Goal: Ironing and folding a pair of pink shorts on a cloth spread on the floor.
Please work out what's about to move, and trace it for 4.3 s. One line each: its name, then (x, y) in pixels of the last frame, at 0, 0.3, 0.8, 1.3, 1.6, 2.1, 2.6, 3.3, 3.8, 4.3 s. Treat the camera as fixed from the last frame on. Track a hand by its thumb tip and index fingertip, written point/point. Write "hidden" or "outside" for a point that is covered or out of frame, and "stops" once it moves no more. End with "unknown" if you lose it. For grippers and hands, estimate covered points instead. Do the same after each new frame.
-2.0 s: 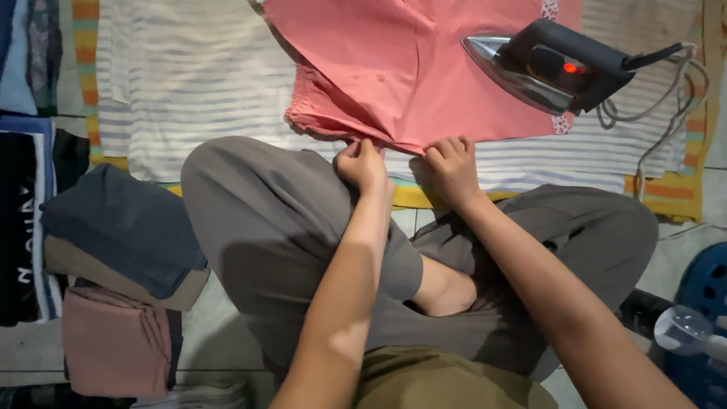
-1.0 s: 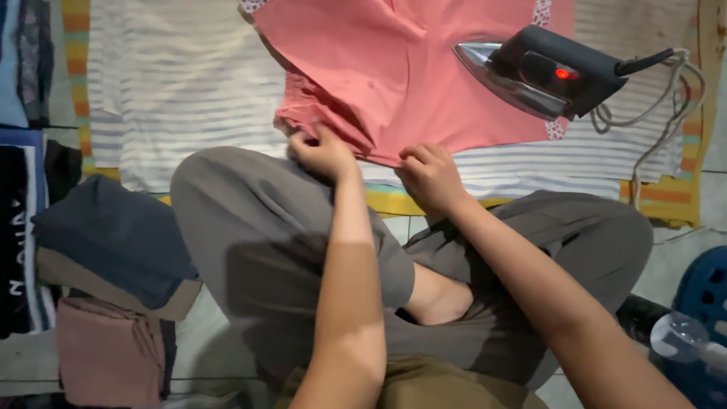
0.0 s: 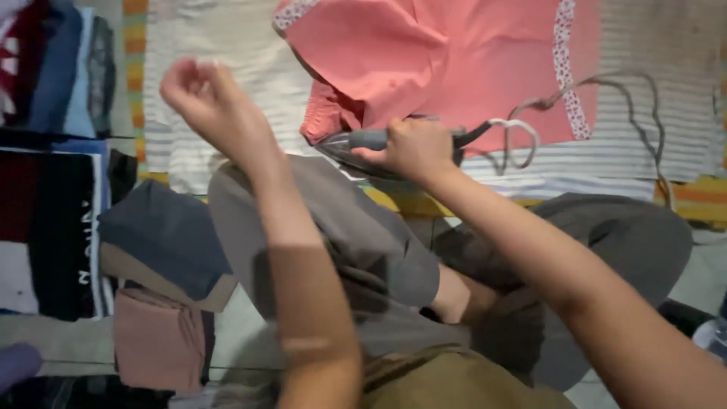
pink shorts with floral trim: (443, 62) (433, 61) (439, 77) (425, 90) (430, 88) (428, 86) (427, 87) (429, 82) (420, 101) (411, 134)
black and chrome electric iron: (386, 150) (451, 142) (533, 131) (516, 92) outside (529, 105) (521, 47) outside outside (679, 157)
left hand: (223, 70)/(197, 65) (306, 99)/(287, 103) (294, 137)/(281, 137) (303, 72)/(286, 70) (292, 85)/(289, 72) (282, 135)/(258, 105) (403, 53)/(403, 48) outside (306, 165)/(271, 162) (292, 198)/(280, 199)
right hand: (360, 159)/(402, 145) (421, 139)/(455, 125) (521, 121)/(561, 107) (505, 70)/(535, 77) outside (528, 82)/(559, 86) (514, 39)/(546, 29) outside outside outside

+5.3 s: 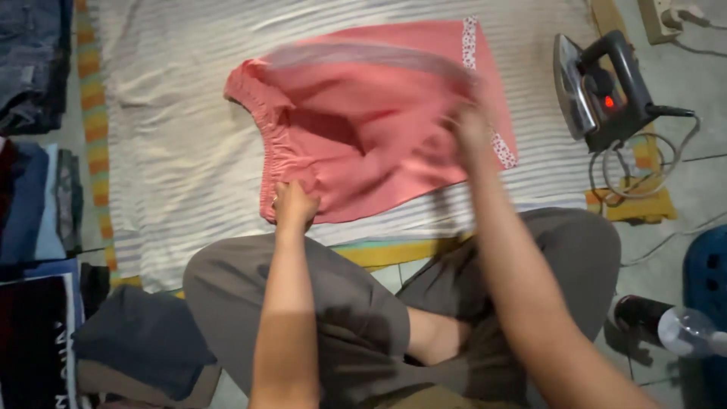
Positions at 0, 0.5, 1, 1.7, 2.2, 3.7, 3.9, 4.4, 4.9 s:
pink shorts with floral trim: (369, 123) (387, 115) (390, 128) (428, 141) (430, 172) (401, 134) (413, 159) (408, 194) (391, 203)
white spray bottle with dark label: (672, 327) (672, 327) (672, 327) (672, 327) (672, 327) (672, 327) (672, 327) (707, 384) outside
left hand: (316, 195)/(305, 187) (311, 226)/(306, 196) (301, 219)/(302, 209) (83, 108)/(70, 67) outside (271, 185)/(255, 193) (276, 191)/(263, 184) (282, 231)/(264, 222) (273, 227)/(268, 244)
right hand: (444, 116)/(436, 107) (521, 148)/(530, 135) (513, 163)/(518, 163) (708, 72)/(695, 79) outside (535, 190)/(550, 190) (624, 246)/(633, 247) outside (637, 365)/(622, 320)

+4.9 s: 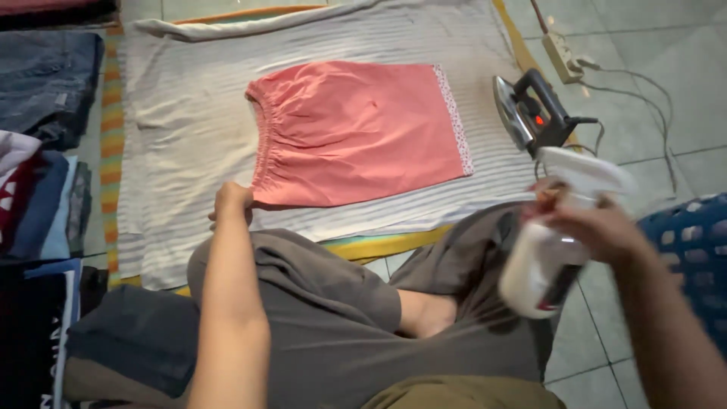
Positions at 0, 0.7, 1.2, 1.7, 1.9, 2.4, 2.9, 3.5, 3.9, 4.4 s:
pink shorts with floral trim: (358, 134) (369, 116) (367, 100) (385, 99) (383, 90) (366, 77) (358, 85) (353, 77) (353, 89) (352, 88)
black and chrome electric iron: (532, 111) (532, 111) (532, 111) (532, 111) (532, 111) (438, 106) (424, 69) (476, 134) (439, 59) (400, 125)
white spray bottle with dark label: (554, 244) (518, 206) (664, 259) hidden hidden hidden hidden (624, 206) hidden hidden
left hand: (255, 188)/(250, 206) (231, 165)/(215, 158) (259, 123)/(256, 123) (287, 97)/(271, 100) (275, 94)/(268, 104) (274, 91)/(267, 102) (274, 91)/(270, 104) (286, 113)/(279, 125) (277, 127)/(271, 136) (286, 112)/(280, 119)
right hand: (551, 221)/(538, 194) (511, 193)/(511, 167) (716, 248)/outside unknown

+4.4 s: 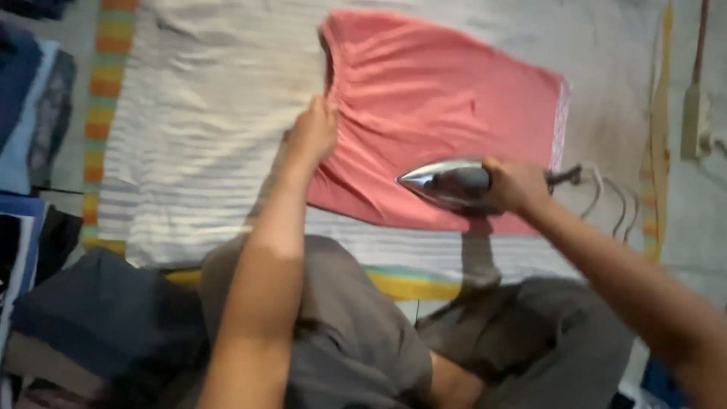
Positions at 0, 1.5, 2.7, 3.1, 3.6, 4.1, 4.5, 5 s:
pink shorts with floral trim: (437, 127) (445, 139) (448, 132) (449, 128) (433, 147) (438, 147) (436, 156) (439, 171)
black and chrome electric iron: (466, 187) (399, 193) (419, 140) (517, 135) (561, 134) (413, 100) (434, 84) (510, 119)
left hand: (333, 103)/(321, 104) (329, 126)/(317, 135) (341, 95)/(329, 98) (346, 91)/(325, 91) (335, 66)/(325, 75) (336, 52)/(325, 56) (333, 51)/(328, 66) (315, 37)/(310, 44)
right hand: (482, 179)/(494, 167) (397, 189)/(417, 176) (432, 141)/(437, 130) (519, 136)/(533, 129) (570, 136)/(582, 134) (429, 100)/(433, 89) (447, 74)/(454, 69) (523, 106)/(528, 102)

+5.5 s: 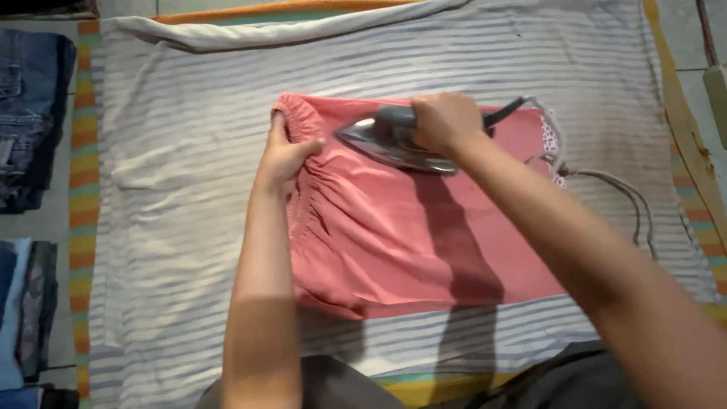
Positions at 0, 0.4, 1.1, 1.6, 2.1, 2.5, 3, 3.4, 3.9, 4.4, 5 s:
pink shorts with floral trim: (420, 207) (417, 211) (408, 201) (425, 212) (426, 210) (432, 199) (437, 212) (423, 205) (398, 195) (403, 206) (402, 208)
black and chrome electric iron: (403, 139) (373, 138) (527, 225) (655, 241) (686, 238) (686, 238) (686, 238) (686, 238) (557, 212) (536, 199) (525, 215)
left hand: (319, 135)/(294, 95) (302, 175)/(296, 188) (289, 201)/(290, 213) (274, 297)/(271, 278) (323, 256)/(291, 231) (326, 257)/(310, 243) (330, 217)/(339, 216) (277, 200)/(313, 199) (252, 253)/(244, 270) (274, 281)/(267, 281) (267, 281)/(259, 281)
right hand: (420, 123)/(421, 116) (382, 113)/(388, 114) (554, 222)/(552, 207) (656, 231)/(688, 226) (544, 265)/(557, 269) (568, 262)/(586, 265) (450, 222)/(451, 216) (608, 198)/(675, 177) (583, 201)/(593, 189) (504, 271)/(503, 264) (514, 204)/(545, 184)

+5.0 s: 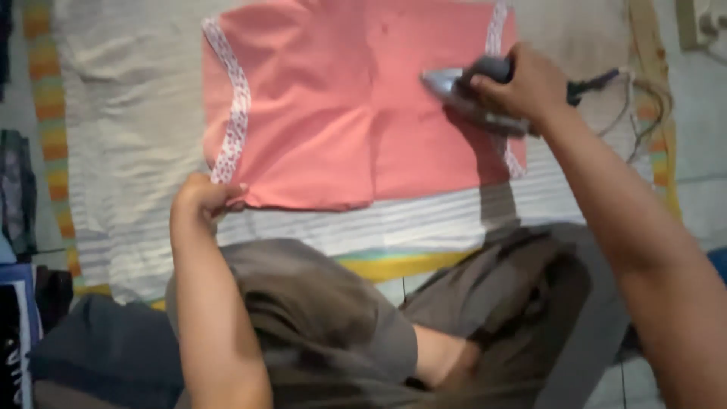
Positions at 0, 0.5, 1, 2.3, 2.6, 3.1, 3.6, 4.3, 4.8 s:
pink shorts with floral trim: (366, 102) (367, 92) (364, 98) (403, 74) (396, 73) (399, 68) (407, 102) (397, 90) (397, 117)
black and chrome electric iron: (488, 100) (457, 120) (406, 197) (620, 97) (631, 94) (644, 80) stops
left hand: (245, 185)/(238, 186) (253, 184)/(246, 180) (248, 188)/(240, 179) (341, 104)/(324, 45) (516, 118)/(519, 91) (531, 133)/(526, 113) (285, 4)/(281, 5) (242, 10)/(239, 2) (262, 101)/(254, 87)
right hand: (476, 87)/(509, 64) (436, 124)/(470, 109) (390, 220)/(412, 189) (623, 59)/(659, 81) (631, 52)/(660, 76) (537, 80)/(538, 93) (512, 7)/(515, 3) (532, 19)/(540, 7) (525, 83)/(528, 77)

